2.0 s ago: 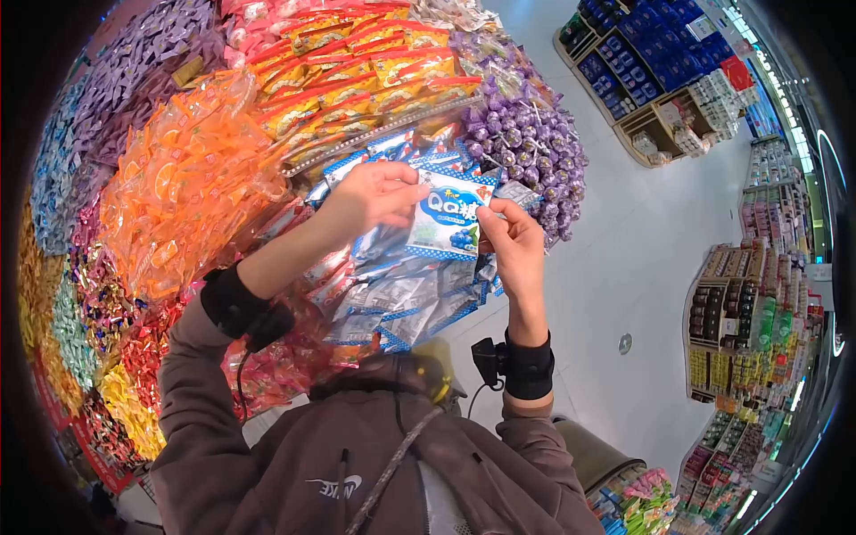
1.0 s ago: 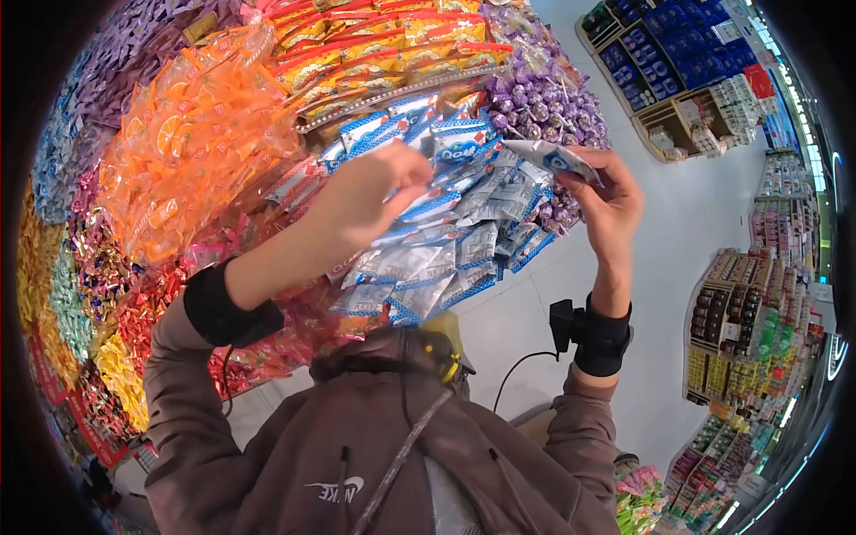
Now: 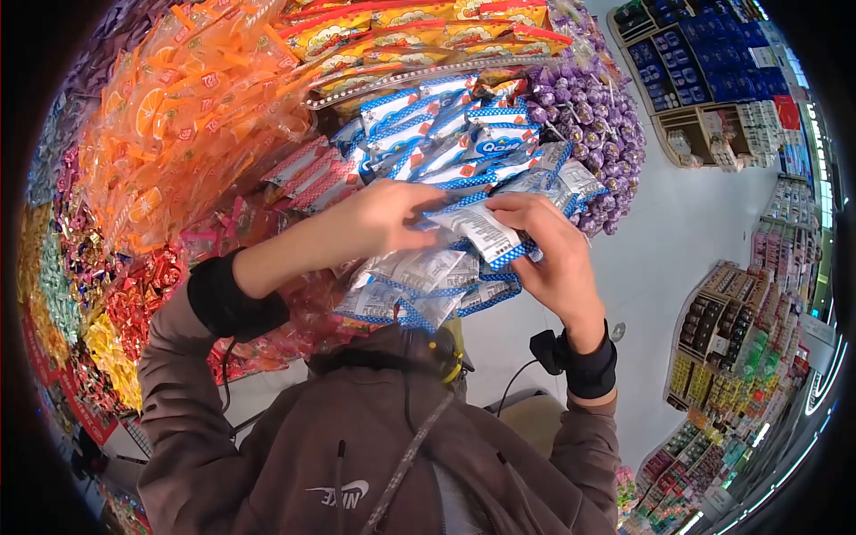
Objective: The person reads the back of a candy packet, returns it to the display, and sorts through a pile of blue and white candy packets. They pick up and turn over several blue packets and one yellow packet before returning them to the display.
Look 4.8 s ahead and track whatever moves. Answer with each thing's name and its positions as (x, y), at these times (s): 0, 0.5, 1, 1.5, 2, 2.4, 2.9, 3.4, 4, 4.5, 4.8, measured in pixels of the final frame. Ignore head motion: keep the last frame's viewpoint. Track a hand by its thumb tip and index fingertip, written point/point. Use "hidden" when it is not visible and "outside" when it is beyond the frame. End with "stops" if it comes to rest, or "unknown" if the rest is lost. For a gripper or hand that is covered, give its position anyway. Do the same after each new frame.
blue and white QQ candy packet: (481, 231) (454, 211) (439, 214) (419, 228) (427, 225) (427, 228) (427, 228) (427, 228) (427, 228) (427, 228) hidden
blue and white QQ candy packet: (538, 178) (538, 178) (538, 178) (538, 178) (538, 178) (538, 178) (538, 178) (538, 178) (538, 178) (538, 178) (537, 213)
left hand: (432, 242)/(444, 197) (417, 262)/(414, 220) (452, 263)/(427, 252) (447, 282)/(432, 251) (431, 280)/(424, 245) (403, 207)/(398, 181) (403, 192)/(423, 170) (421, 192)/(424, 184) (432, 154)/(425, 144) (442, 210)/(448, 187) (444, 254)/(462, 228)
right hand: (514, 249)/(504, 218) (495, 224)/(491, 215) (472, 221)/(470, 213) (447, 233)/(446, 228) (464, 236)/(457, 227) (460, 203)/(450, 190) (460, 219)/(453, 215) (459, 222)/(451, 214) (576, 202)/(560, 177) (585, 227)/(571, 206) (570, 228)/(557, 211)

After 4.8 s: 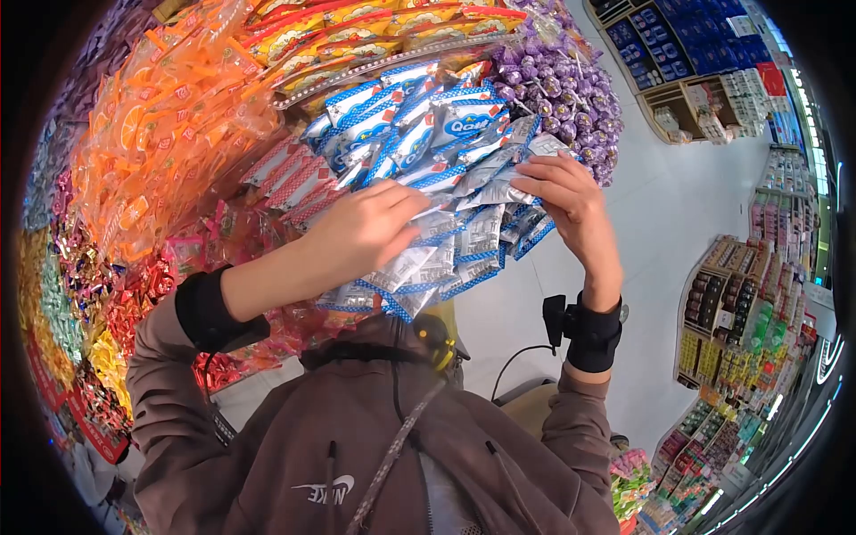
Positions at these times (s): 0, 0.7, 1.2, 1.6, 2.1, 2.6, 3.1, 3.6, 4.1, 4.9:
blue and white QQ candy packet: (500, 182) (504, 213) (508, 208) (569, 146) (490, 155) (483, 158) (480, 169) (480, 172) hidden hidden
blue and white QQ candy packet: hidden hidden hidden hidden hidden hidden hidden hidden (535, 155) (556, 157)
left hand: (412, 233)/(427, 204) (471, 207)/(470, 205) (455, 215)/(461, 221) (445, 219)/(443, 178) (476, 216)/(455, 191) (489, 231)/(472, 188) (489, 240)/(486, 192) (485, 231)/(480, 193) (492, 216)/(476, 197) (488, 183)/(457, 189)
right hand: (541, 197)/(524, 179) (521, 171)/(516, 178) (544, 167)/(536, 176) (597, 147)/(598, 131) (526, 153)/(512, 142) (520, 155)/(505, 145) (509, 166)/(490, 157) (495, 174)/(482, 166) (568, 145)/(546, 125) (585, 137)/(588, 133)

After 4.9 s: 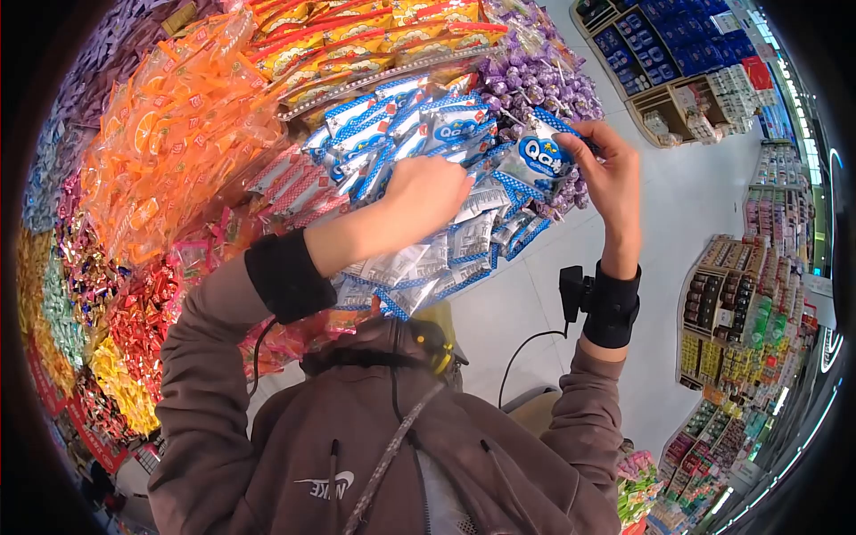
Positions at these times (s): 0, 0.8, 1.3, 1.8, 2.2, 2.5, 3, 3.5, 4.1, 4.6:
blue and white QQ candy packet: (538, 156) (486, 209) (496, 195) (622, 172) (613, 179) (559, 182) (555, 157) (536, 123) (478, 123) (453, 127)
left hand: (477, 185)/(448, 192) (456, 216)/(457, 210) (464, 201)/(470, 190) (504, 267)/(520, 236) (520, 251)/(505, 191) (488, 237)/(470, 188) (481, 238)/(469, 195) (499, 172)/(488, 133) (497, 206)/(501, 160) (496, 201)/(503, 159)
right hand: (562, 136)/(566, 133) (504, 178)/(505, 179) (515, 175)/(512, 172) (636, 176)/(630, 167) (622, 190)/(623, 178) (564, 195)/(558, 185) (572, 157)/(568, 143) (553, 115)/(547, 102) (512, 121)/(498, 111) (490, 132)/(484, 128)

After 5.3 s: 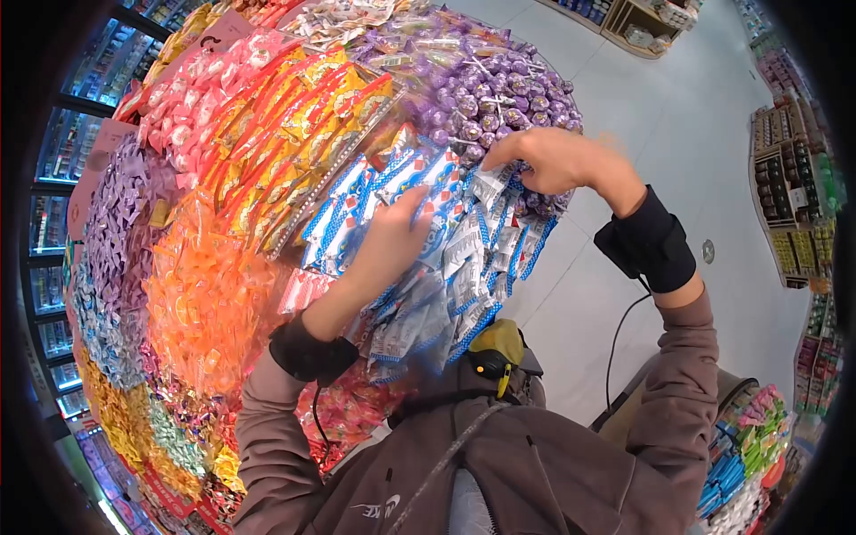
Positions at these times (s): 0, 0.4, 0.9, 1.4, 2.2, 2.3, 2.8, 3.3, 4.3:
blue and white QQ candy packet: (490, 185) (488, 168) (461, 243) (458, 258) (583, 154) (594, 162) (469, 141) (400, 119) (389, 142)
left hand: (430, 218)/(426, 189) (430, 225)/(418, 195) (422, 272)/(430, 247) (426, 288)/(437, 264) (393, 230)/(388, 213) (376, 234)/(371, 219) (335, 270)/(330, 252) (407, 171)/(382, 157) (438, 202)/(413, 166)
right hand: (529, 173)/(497, 170) (507, 153)/(499, 135) (472, 209)/(464, 199) (466, 215)/(461, 209) (599, 155)/(591, 132) (608, 162)/(602, 141) (490, 136)/(483, 112) (413, 111)/(407, 97) (403, 135)/(395, 129)

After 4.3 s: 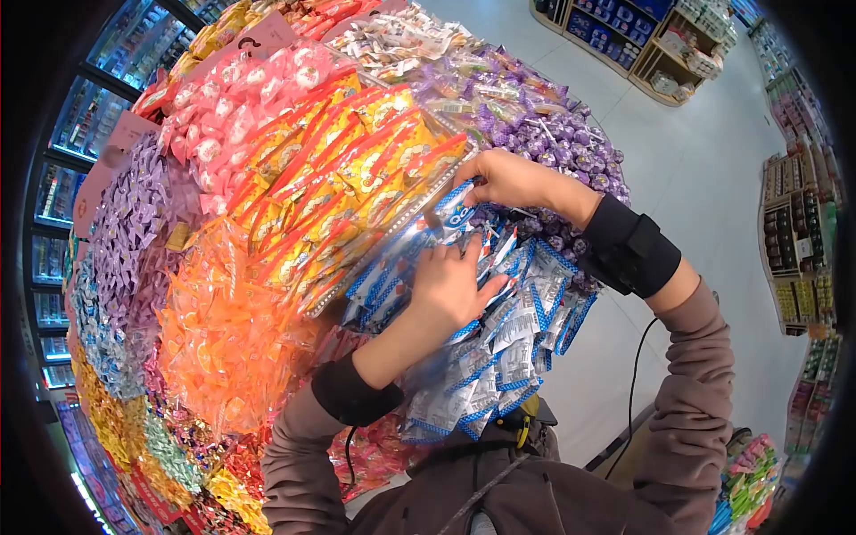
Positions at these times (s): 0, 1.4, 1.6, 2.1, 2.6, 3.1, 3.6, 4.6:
left hand: (498, 279)/(475, 237) (493, 271)/(458, 227) (487, 264)/(458, 224) (487, 235)/(460, 198) (484, 246)/(449, 205) (491, 258)/(456, 219) (492, 260)/(456, 217) (429, 295)/(472, 261)
right hand: (468, 202)/(459, 192) (549, 140)/(551, 141) (553, 148)/(555, 147) (470, 204)/(459, 186) (470, 216)/(456, 213) (478, 187)/(468, 186) (461, 201)/(466, 191) (503, 358)/(505, 354)

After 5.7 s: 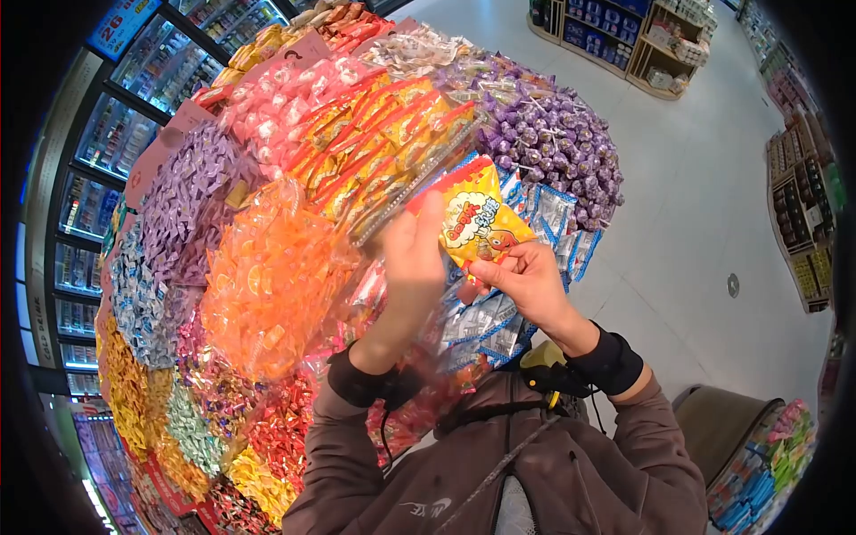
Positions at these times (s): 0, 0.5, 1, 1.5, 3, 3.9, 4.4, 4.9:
yellow and red candy packet: (476, 217) (477, 226) (480, 230) (484, 234) (444, 33) (390, 61) (385, 79) (379, 89)
left hand: (428, 196)/(459, 205) (465, 194)/(481, 210) (459, 191)/(485, 204) (465, 197)/(487, 209) (300, 6)/(316, 7) (416, 104)/(412, 89) (408, 94)/(395, 98) (375, 108)/(362, 108)
right hand: (475, 268)/(469, 268) (504, 225)/(496, 228) (498, 221)/(501, 233) (509, 217)/(498, 227) (446, 35)/(446, 26) (395, 57)/(388, 54) (398, 89)/(394, 92) (395, 85)/(386, 88)

